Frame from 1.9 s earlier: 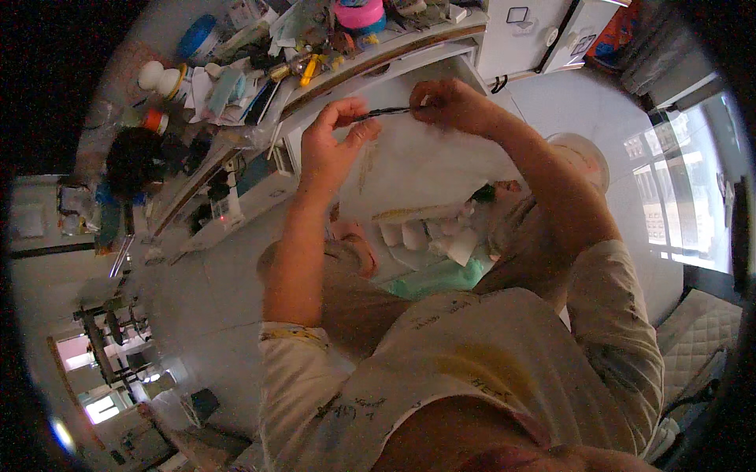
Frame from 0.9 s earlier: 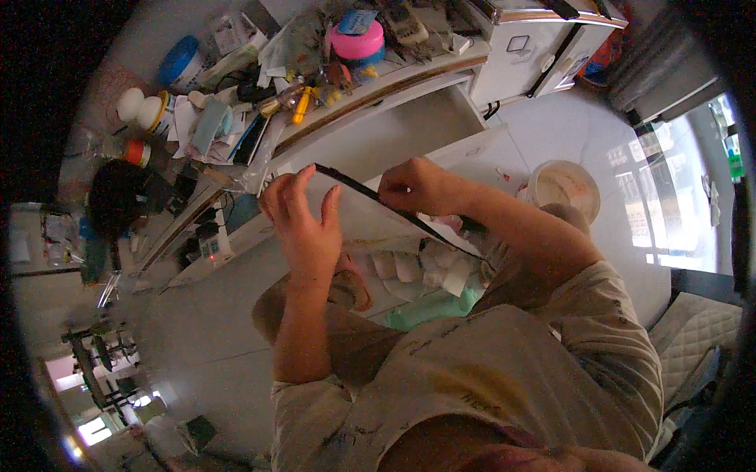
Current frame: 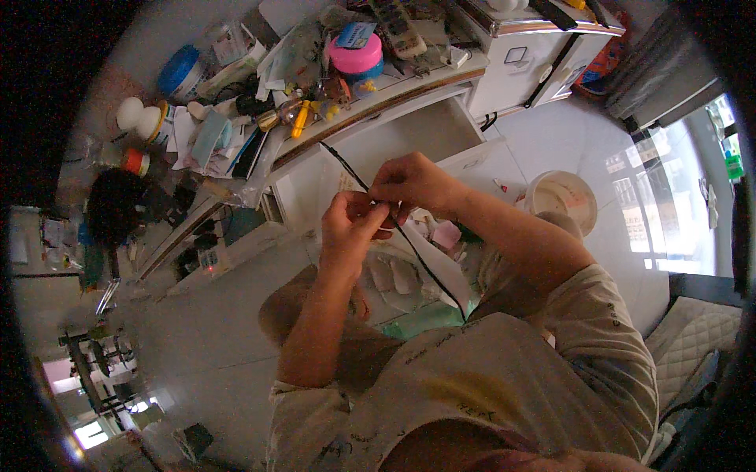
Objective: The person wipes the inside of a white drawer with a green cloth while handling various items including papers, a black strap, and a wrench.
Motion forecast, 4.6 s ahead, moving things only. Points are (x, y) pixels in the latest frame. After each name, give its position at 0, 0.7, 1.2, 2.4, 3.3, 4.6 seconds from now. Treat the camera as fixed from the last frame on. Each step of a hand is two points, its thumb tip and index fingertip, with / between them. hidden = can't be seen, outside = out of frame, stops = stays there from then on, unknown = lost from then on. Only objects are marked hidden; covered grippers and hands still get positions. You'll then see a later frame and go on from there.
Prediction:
translucent bag with black zipper: (408, 242) (401, 232) (403, 236) (402, 230) (398, 225) (383, 212)
left hand: (383, 201)/(373, 201) (374, 188)/(377, 190) (386, 193)/(387, 194) (374, 181)/(386, 194) (358, 184)/(354, 182) (346, 193)/(353, 191)
right hand: (376, 194)/(380, 199) (390, 190)/(385, 188) (389, 176)/(392, 181) (388, 180)/(393, 189) (377, 189)/(375, 180) (414, 195)/(412, 185)

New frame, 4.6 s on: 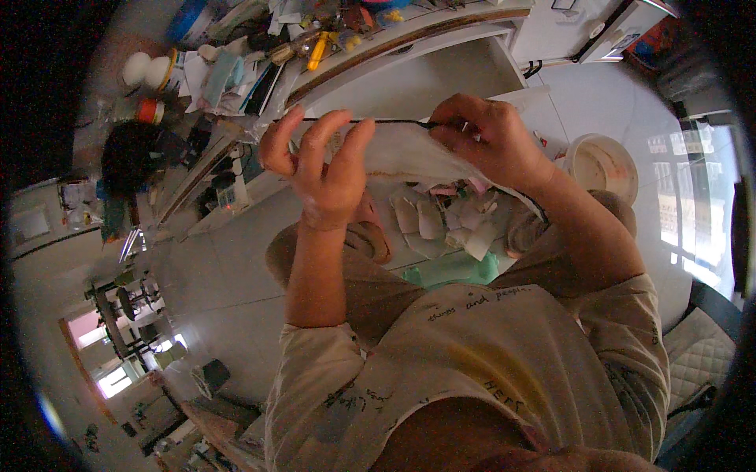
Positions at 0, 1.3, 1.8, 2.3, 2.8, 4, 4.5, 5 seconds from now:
translucent bag with black zipper: (402, 151) (392, 155) (384, 150) (372, 157) (392, 167) (406, 170) (390, 164) (376, 161)
left hand: (360, 127)/(367, 126) (339, 134)/(332, 127) (334, 145)/(317, 144) (384, 146)/(388, 157) (400, 142)/(396, 159) (317, 151)/(304, 143) (344, 162)/(342, 148) (356, 139)/(352, 130)
right hand: (440, 135)/(438, 123) (448, 137)/(449, 128) (444, 141)/(444, 133) (411, 165)/(406, 151) (418, 159)/(416, 154) (474, 82)/(468, 59) (444, 110)/(425, 87) (377, 33)/(357, 13)

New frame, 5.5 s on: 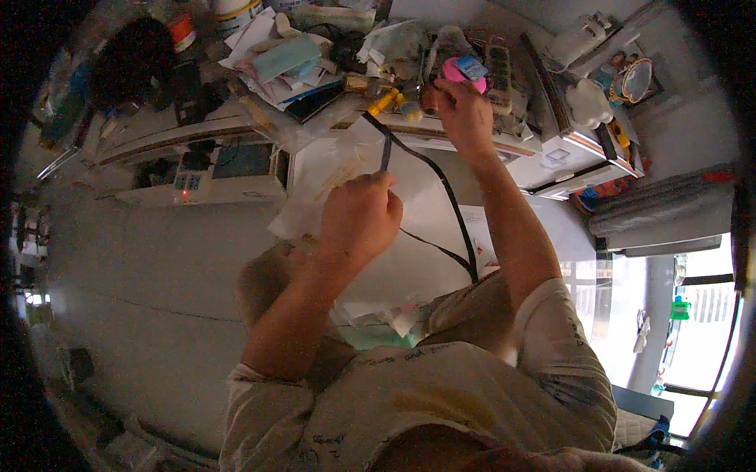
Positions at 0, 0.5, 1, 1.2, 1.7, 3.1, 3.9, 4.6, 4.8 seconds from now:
translucent bag with black zipper: (402, 224) (395, 220) (406, 228) (407, 241) (412, 235) (396, 214) (397, 211) (399, 217) (396, 221)
long flat steel ruler: (431, 65) (540, 78) (456, 210) (415, 242) (380, 282) (387, 246) (390, 246) (396, 248) (392, 255)
wooden-handled screwdriver: (428, 90) (428, 90) (428, 90) (428, 90) (428, 90) (428, 90) (430, 98) (458, 134) (446, 174)
left hand: (390, 193)/(387, 182) (384, 183)/(383, 168) (388, 182)/(383, 167) (402, 190)/(398, 177) (406, 201)/(408, 186) (375, 205)/(375, 191) (381, 188)/(382, 176) (379, 187)/(380, 176) (374, 192)/(376, 178)
right hand: (440, 91)/(440, 83) (564, 109)/(567, 97) (555, 178)/(547, 169) (469, 214)/(461, 212) (408, 262)/(404, 264) (436, 107)/(436, 93) (431, 119)/(436, 106) (456, 154)/(447, 137) (426, 197)/(417, 193)

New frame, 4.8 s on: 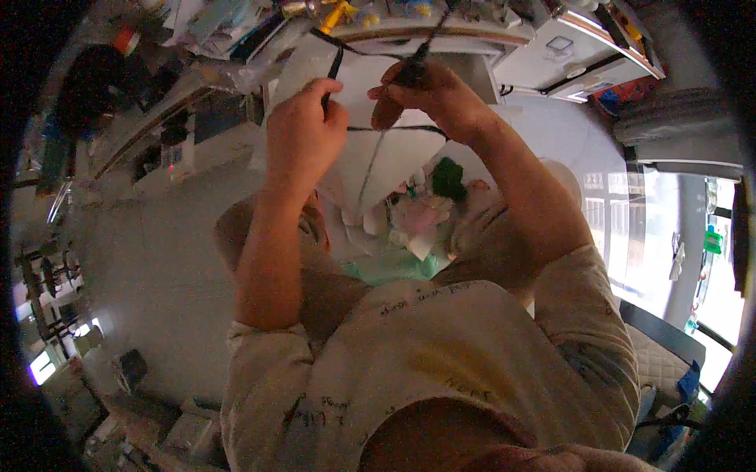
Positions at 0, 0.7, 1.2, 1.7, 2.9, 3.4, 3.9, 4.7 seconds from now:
translucent bag with black zipper: (366, 130) (380, 146) (374, 151) (398, 170) (396, 221) (391, 218) (397, 211) (385, 181)
long flat steel ruler: (370, 169) hidden hidden hidden hidden hidden hidden (404, 200)
wooden-handled screwdriver: (413, 67) (393, 152) (379, 165) (383, 171) (370, 193) (358, 194) (355, 194) (372, 193)
left hand: (332, 104)/(333, 90) (359, 119)/(356, 108) (354, 129)/(348, 123) (352, 150)/(369, 142) (367, 228)/(377, 206) (368, 225)/(382, 198) (371, 216)/(391, 183) (354, 195)/(363, 144)
right hand: (392, 96)/(384, 94) (388, 165)/(386, 164) (377, 166)/(377, 170) (403, 168)/(396, 171) (397, 228)/(389, 227) (372, 210)/(369, 203) (373, 203)/(373, 202) (444, 140)/(429, 145)

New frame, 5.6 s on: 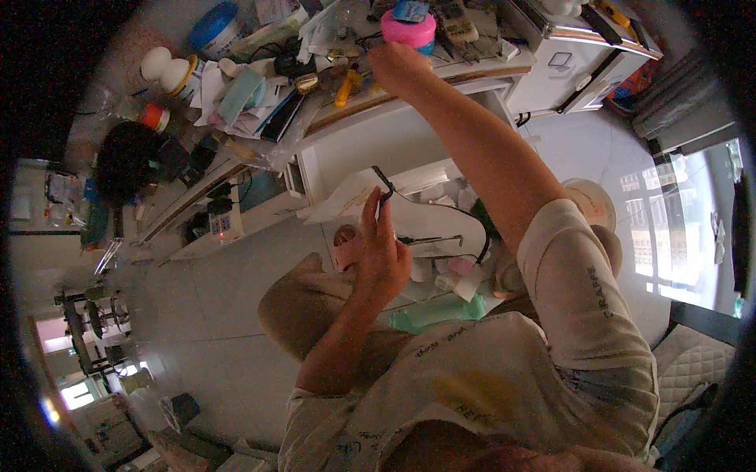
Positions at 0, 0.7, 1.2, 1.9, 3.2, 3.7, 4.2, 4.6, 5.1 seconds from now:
translucent bag with black zipper: (408, 222) (414, 222) (410, 233) (394, 230) (396, 221) (402, 218) (403, 223) (403, 228) (425, 251)
thin metal rod tool: (369, 47) (434, 108) (400, 241) (400, 241) hidden hidden hidden hidden hidden
slim metal hex wrench: (373, 59) (373, 59) (373, 59) (373, 59) (368, 39) (365, 44) (431, 109) (419, 221) (403, 246)
left hand: (393, 240)/(389, 195) (387, 234)/(372, 190) (391, 253)/(389, 208) (380, 254)/(375, 209) (378, 243)/(365, 198) (389, 236)/(369, 190) (379, 228)/(360, 186) (368, 236)/(363, 192) (396, 256)/(406, 219)
right hand: (382, 70)/(380, 65) (463, 136)/(454, 125) (415, 247)/(418, 243) (425, 243)/(425, 239) (370, 63)/(371, 61) (378, 58)/(383, 54) (450, 107)/(450, 112) (440, 216)/(441, 214) (417, 256)/(409, 248)

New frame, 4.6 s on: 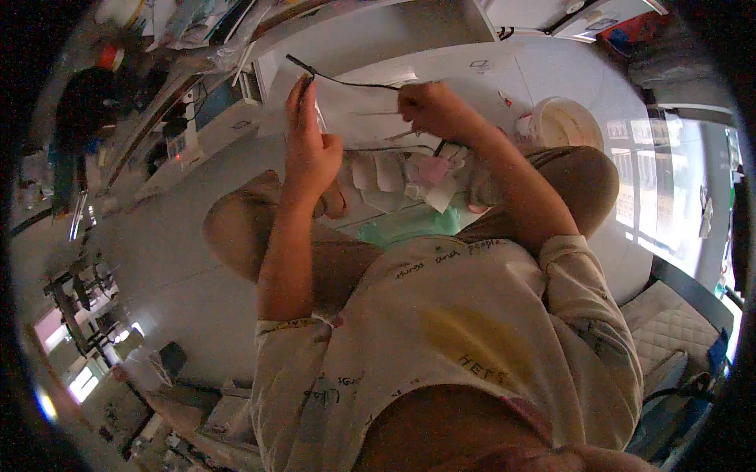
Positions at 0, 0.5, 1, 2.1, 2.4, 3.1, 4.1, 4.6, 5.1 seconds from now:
translucent bag with black zipper: (360, 118) (386, 142) (381, 131) (357, 99) (358, 101) (367, 111) (381, 142) (365, 126) (355, 108)
long flat steel ruler: (384, 138) hidden hidden (378, 123) (374, 122) hidden hidden hidden (377, 124)
slim metal hex wrench: (380, 113) (368, 150) (374, 149) hidden hidden hidden hidden hidden hidden
long metal file: hidden hidden hidden hidden outside outside (390, 110) (381, 151) hidden
left hand: (322, 130)/(313, 79) (354, 151)/(362, 104) (356, 143)/(359, 94) (347, 123)/(330, 70) (347, 121)/(330, 68) (344, 115)/(324, 67) (372, 157)/(379, 109) (360, 143)/(345, 87) (345, 135)/(328, 80)
right hand: (406, 112)/(407, 109) (384, 162)/(376, 154) (394, 159)/(387, 156) outside outside outside (364, 149)/(357, 144) (399, 159)/(393, 157) outside

